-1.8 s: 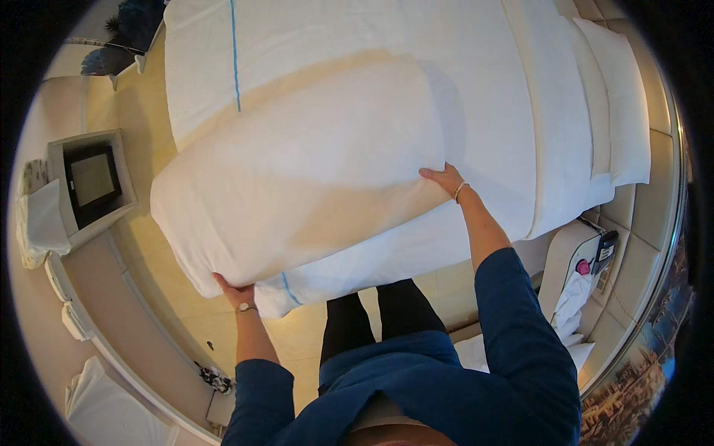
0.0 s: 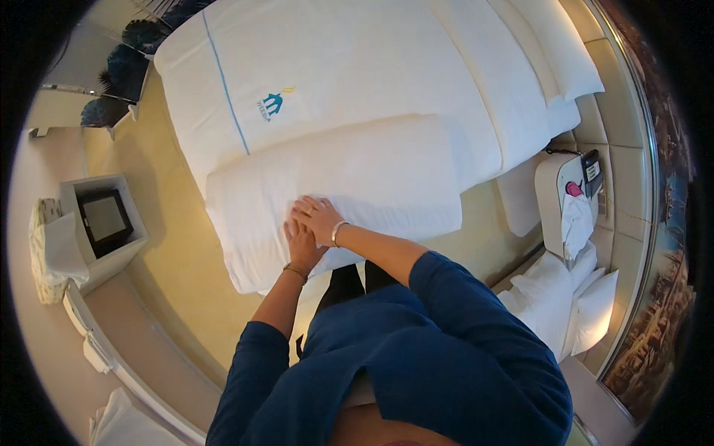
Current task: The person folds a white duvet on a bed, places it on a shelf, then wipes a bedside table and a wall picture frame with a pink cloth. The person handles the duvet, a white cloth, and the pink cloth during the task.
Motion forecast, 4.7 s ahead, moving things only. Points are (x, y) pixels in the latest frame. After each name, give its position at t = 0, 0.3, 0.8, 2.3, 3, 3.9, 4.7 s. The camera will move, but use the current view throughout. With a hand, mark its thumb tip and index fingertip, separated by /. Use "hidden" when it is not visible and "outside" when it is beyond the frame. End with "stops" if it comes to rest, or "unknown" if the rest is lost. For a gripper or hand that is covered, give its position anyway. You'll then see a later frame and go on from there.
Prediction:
folded white duvet: (335, 195) (329, 194) (333, 194) (329, 196) (329, 198) (339, 200) (347, 208)
left hand: (325, 244)/(310, 211) (299, 267)/(271, 231) (207, 176)/(204, 189) (254, 296)/(237, 279) (273, 279)/(245, 275) (266, 266)/(275, 261) (261, 273)/(260, 272)
right hand: (314, 229)/(302, 212) (413, 143)/(421, 132) (424, 115)/(434, 124) (426, 202)/(420, 182) (467, 219)/(476, 217) (462, 204)/(456, 205) (456, 204)/(454, 201)

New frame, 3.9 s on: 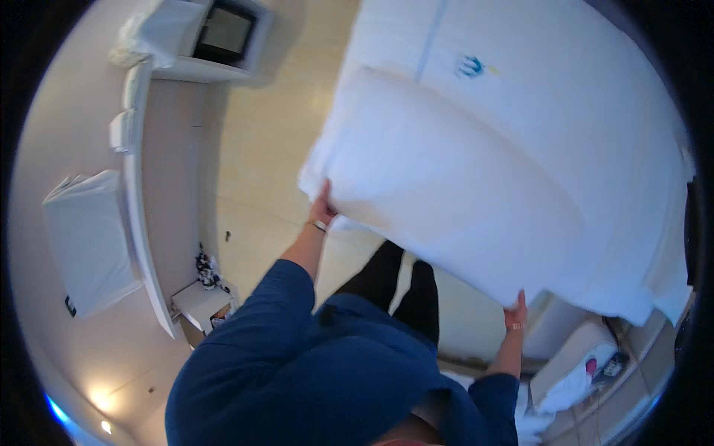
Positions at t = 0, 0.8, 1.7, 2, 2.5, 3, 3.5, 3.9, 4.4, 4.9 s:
folded white duvet: (441, 187) (441, 201) (439, 191) (439, 188) (446, 194) (395, 294) (335, 313) (281, 326) (234, 323) (206, 320)
left hand: (327, 180)/(337, 183) (317, 182)/(316, 179) (348, 167)/(338, 160) (349, 162)/(335, 158) (339, 136)/(327, 134) (302, 316)/(298, 317) (288, 350)/(299, 348) (277, 364)/(291, 363) (258, 370)/(270, 368) (235, 368)/(245, 365)
right hand: (522, 292)/(516, 287) (519, 287)/(518, 282) (528, 269)/(531, 272) (532, 264)/(532, 270) (580, 256)/(570, 254) (516, 299)/(528, 292) (454, 278)/(477, 264) (299, 273)/(324, 247) (210, 272)/(219, 255) (180, 274)/(184, 261)

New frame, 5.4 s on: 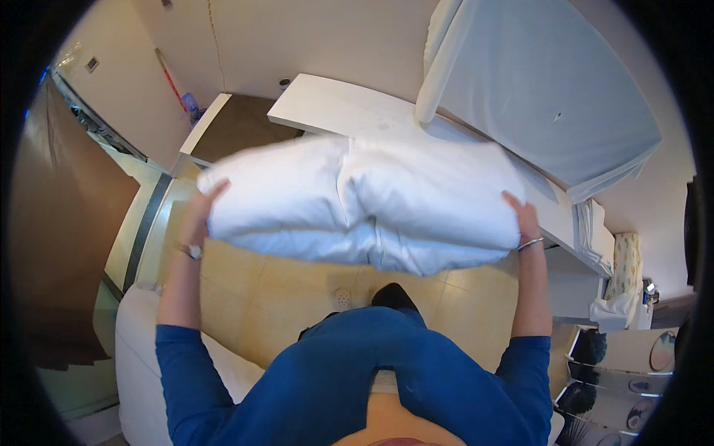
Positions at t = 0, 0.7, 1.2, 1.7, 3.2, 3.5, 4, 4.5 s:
folded white duvet: (363, 201) (361, 126) (359, 126) (351, 102) (359, 120) (358, 118) (344, 91) (353, 115)
left hand: (226, 182)/(225, 181) (267, 124)/(264, 124) (269, 106)/(270, 116) (285, 74)/(286, 80) (256, 117)/(255, 122) (260, 126)/(267, 133) (266, 73)/(270, 76) (258, 121)/(259, 127)
right hand: (505, 194)/(502, 195) (445, 177)/(445, 182) (463, 159)/(458, 179) (464, 135)/(466, 147) (460, 169)/(462, 184) (438, 172)/(427, 176) (452, 122)/(450, 125) (441, 166)/(433, 176)

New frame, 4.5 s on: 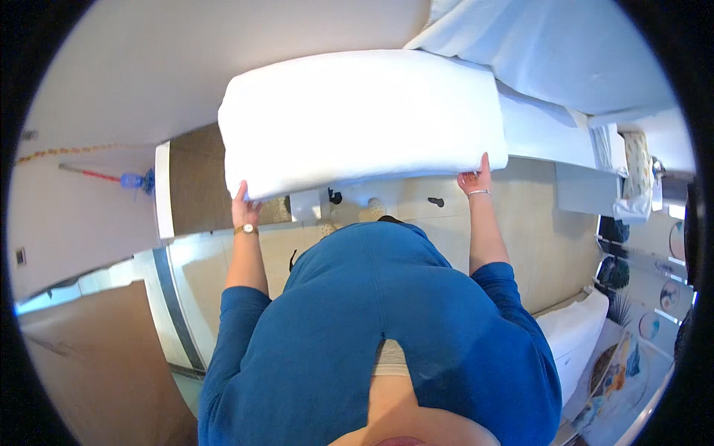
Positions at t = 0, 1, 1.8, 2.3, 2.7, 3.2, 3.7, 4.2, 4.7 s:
folded white duvet: (363, 120) (381, 117) (373, 112) (374, 108) (370, 100) (366, 101) (366, 101) (384, 101) (378, 115)
left hand: (244, 183)/(245, 182) (245, 178)/(238, 177) (250, 127)/(245, 133) (256, 124)/(253, 136) (253, 110)/(245, 116) (255, 107)/(230, 99) (300, 114)/(281, 95) (296, 138)/(278, 117) (297, 137)/(279, 115)
right hand: (487, 154)/(474, 158) (489, 151)/(481, 157) (479, 95)/(480, 108) (475, 99)/(478, 111) (480, 101)/(480, 105) (485, 106)/(493, 109) (436, 80)/(446, 68) (396, 124)/(405, 98) (467, 125)/(486, 122)

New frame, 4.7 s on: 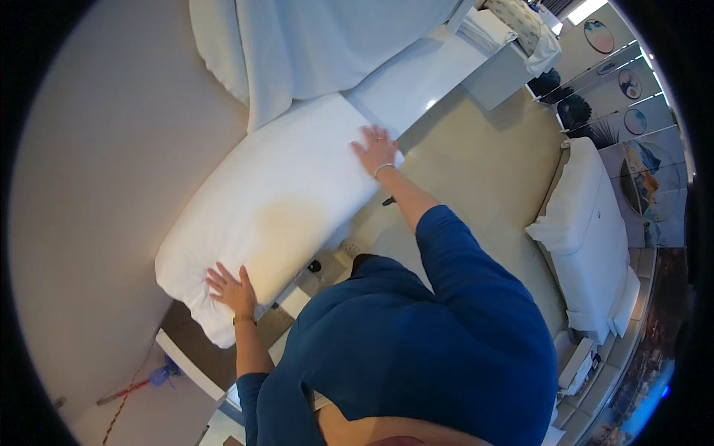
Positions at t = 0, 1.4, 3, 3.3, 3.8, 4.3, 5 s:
folded white duvet: (279, 210) (294, 201) (274, 209) stops
white cloth: (543, 47) (543, 47) (543, 47) (543, 47) (543, 47) (543, 47) (545, 31)
left hand: (241, 270)/(216, 264) (281, 227)/(250, 215) (373, 154)/(362, 159) (398, 129)/(389, 132) (487, 65)/(485, 63) (492, 46)/(489, 44) (535, 33)/(527, 29)
right hand: (353, 146)/(367, 127) (384, 159)/(381, 165) (424, 134)/(418, 139) (457, 129)/(452, 132) (511, 97)/(508, 98) (528, 89)/(525, 90) (532, 72)/(530, 73)

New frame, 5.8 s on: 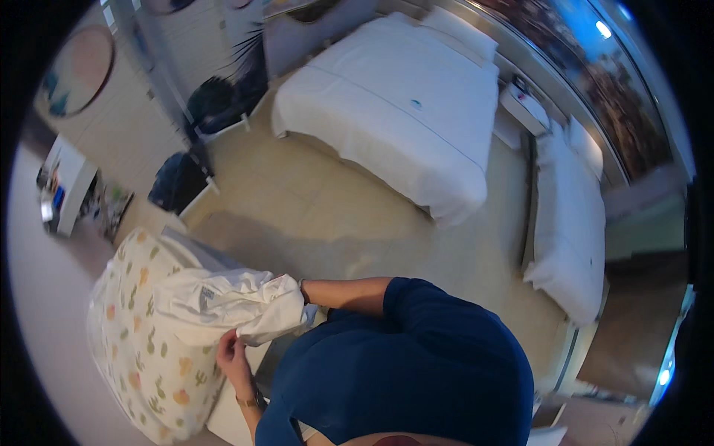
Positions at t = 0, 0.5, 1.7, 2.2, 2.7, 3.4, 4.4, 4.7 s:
white cloth: (236, 303) (265, 291) (419, 290) (473, 271) (506, 226) (543, 203) (552, 153) (554, 140)
left hand: (240, 339)/(236, 330) (221, 340)/(201, 324) (435, 314)/(437, 278) (489, 274)/(495, 262) (518, 219)/(521, 217) (555, 193)/(553, 195) (560, 146)/(558, 147) (560, 130)/(558, 131)
right hand: (259, 309)/(256, 309) (285, 294)/(289, 294) (431, 294)/(423, 282) (490, 273)/(488, 264) (524, 249)/(521, 246) (559, 215)/(556, 213) (558, 171)/(555, 171) (562, 153)/(559, 153)

